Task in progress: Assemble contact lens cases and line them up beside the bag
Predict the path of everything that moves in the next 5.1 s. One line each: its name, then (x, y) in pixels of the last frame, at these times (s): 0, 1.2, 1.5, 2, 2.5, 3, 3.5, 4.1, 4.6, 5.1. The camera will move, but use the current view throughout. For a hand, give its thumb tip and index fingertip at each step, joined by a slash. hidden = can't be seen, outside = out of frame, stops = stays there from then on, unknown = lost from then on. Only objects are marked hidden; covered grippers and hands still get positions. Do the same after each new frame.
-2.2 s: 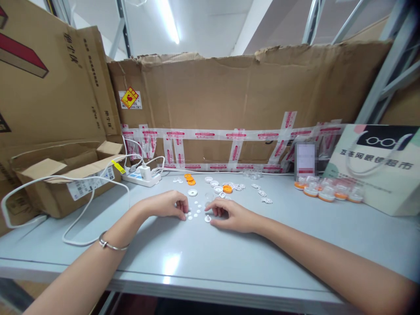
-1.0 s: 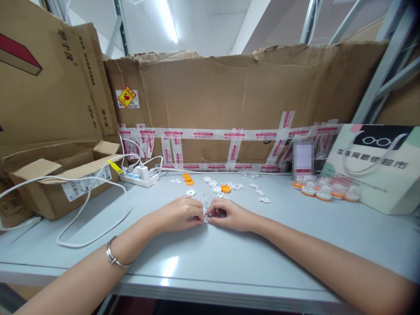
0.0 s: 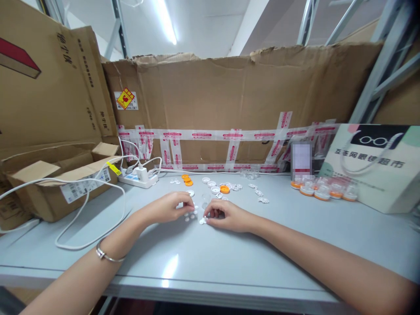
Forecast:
tiny white round pad: (196, 208) (204, 207) (209, 215) (207, 218) hidden hidden hidden hidden hidden hidden
left hand: (194, 211)/(193, 215) (202, 207)/(202, 208) (203, 226)/(203, 217) (201, 225)/(203, 219) (201, 216)/(203, 219) (203, 220)/(203, 220) (199, 211)/(200, 213) (202, 211)/(204, 212) stops
right hand: (207, 222)/(205, 219) (207, 210)/(206, 211) (213, 216)/(212, 220) (213, 219)/(212, 224) (211, 220)/(210, 226) (213, 218)/(211, 221) (212, 221)/(210, 223) (210, 219)/(206, 221) stops

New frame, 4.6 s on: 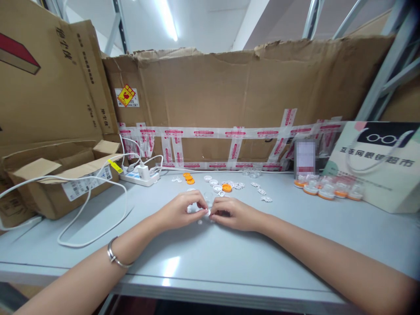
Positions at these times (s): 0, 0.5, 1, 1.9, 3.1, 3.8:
small white plastic insert disc: (208, 212) (208, 212) (208, 214) (207, 221) stops
left hand: (207, 211)/(208, 213) (206, 211)/(208, 213) (207, 213)/(208, 215) (207, 219)/(209, 221) (208, 219)/(209, 221) (196, 193)/(197, 197)
right hand: (213, 218)/(209, 220) (214, 218)/(210, 220) (216, 221)/(210, 220) (221, 219)/(216, 220) (222, 214)/(218, 220) (224, 217)/(220, 218)

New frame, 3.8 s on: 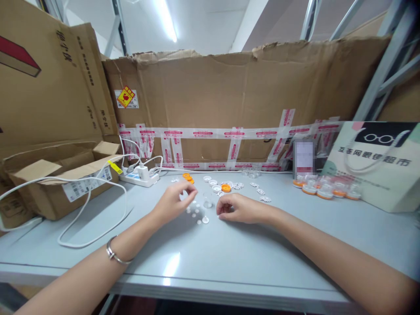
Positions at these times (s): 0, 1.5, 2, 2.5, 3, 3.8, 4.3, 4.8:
small white plastic insert disc: (205, 220) (205, 220) (205, 220) (205, 220) (205, 221) (204, 199) (204, 199) hidden
large white round lens case cap: (191, 191) (208, 203) (209, 206) (211, 210) (218, 192) (214, 193) (209, 195) (212, 190)
left hand: (196, 193)/(196, 196) (206, 209)/(205, 206) (208, 216)/(206, 209) (208, 219)/(208, 209) (206, 221)/(205, 220) (203, 201)/(204, 202) (202, 201)/(204, 201) (204, 201)/(205, 198)
right hand: (223, 217)/(219, 218) (223, 194)/(222, 197) (213, 205)/(211, 211) (214, 208)/(215, 209) (221, 189)/(225, 192) (215, 189)/(219, 195) (211, 194)/(215, 196) (213, 189)/(216, 193)

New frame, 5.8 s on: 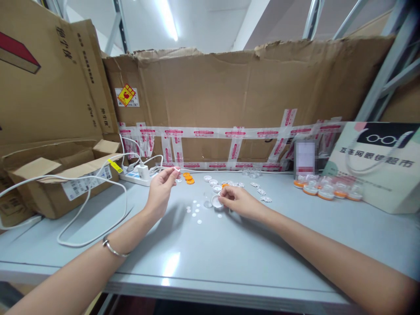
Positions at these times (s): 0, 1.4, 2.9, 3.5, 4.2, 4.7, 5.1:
small white plastic insert disc: hidden (208, 209) (210, 202) (209, 202) (208, 203) (212, 225) (214, 229)
large white round lens case cap: (217, 202) (218, 207) (222, 210) stops
left hand: (179, 171)/(180, 169) (209, 214)/(210, 209) (209, 206)/(210, 203) (207, 206)/(211, 203) (209, 206)/(210, 204) (171, 184)/(177, 178) (174, 184)/(178, 185)
right hand: (219, 199)/(221, 202) (215, 203)/(212, 205) (208, 201)/(212, 203) (209, 200)/(210, 204) (209, 200)/(213, 200) (216, 226)/(215, 222) (219, 229)/(217, 230)

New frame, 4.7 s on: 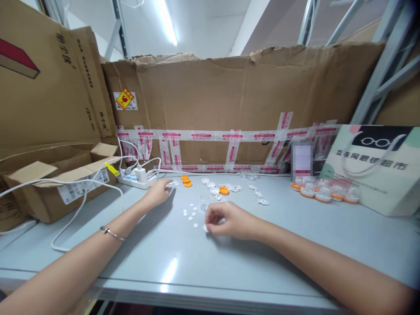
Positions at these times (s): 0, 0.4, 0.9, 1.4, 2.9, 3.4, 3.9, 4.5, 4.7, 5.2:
large white round lens case cap: (217, 213) (217, 213) (217, 213) (217, 213) (217, 213) (217, 213) (217, 213) (212, 215) (211, 226) (210, 226)
left hand: (167, 187)/(174, 181) (170, 187)/(175, 188) (170, 186)/(173, 187) (173, 189)/(176, 190) unknown
right hand: (209, 229)/(209, 225) (212, 233)/(211, 233) (215, 233)/(213, 233) (214, 231)/(211, 231) (237, 175)/(237, 179) (236, 176)/(237, 181) (220, 204)/(217, 202) (219, 215)/(218, 219) (217, 226)/(217, 230) (215, 223)/(214, 233)

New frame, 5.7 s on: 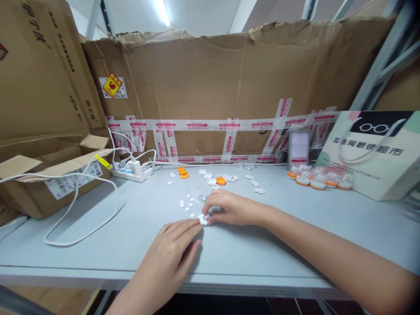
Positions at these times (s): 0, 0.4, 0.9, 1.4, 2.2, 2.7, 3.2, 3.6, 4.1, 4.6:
tiny white round pad: (182, 206) (182, 206) (183, 205) (201, 215) (201, 217) hidden hidden hidden hidden hidden
tiny white round pad: (187, 209) (187, 209) (187, 209) hidden hidden (188, 210) (188, 201) (201, 193) (211, 203) (206, 215)
left hand: (195, 242)/(206, 226) (176, 206)/(181, 204) (183, 203)/(183, 203) (198, 215)/(205, 220) (197, 220)/(203, 224) (187, 211)/(188, 206) (185, 201)/(189, 202) (198, 197)/(199, 195) (203, 222)/(204, 206) (205, 225)/(206, 213)
right hand: (208, 223)/(204, 219) (210, 224)/(203, 212) (209, 223)/(201, 214) (209, 221)/(202, 211) (208, 223)/(203, 213) (209, 225)/(202, 211) (205, 204)/(203, 197) (204, 196)/(201, 196) (214, 204)/(213, 207) (209, 216)/(208, 219)

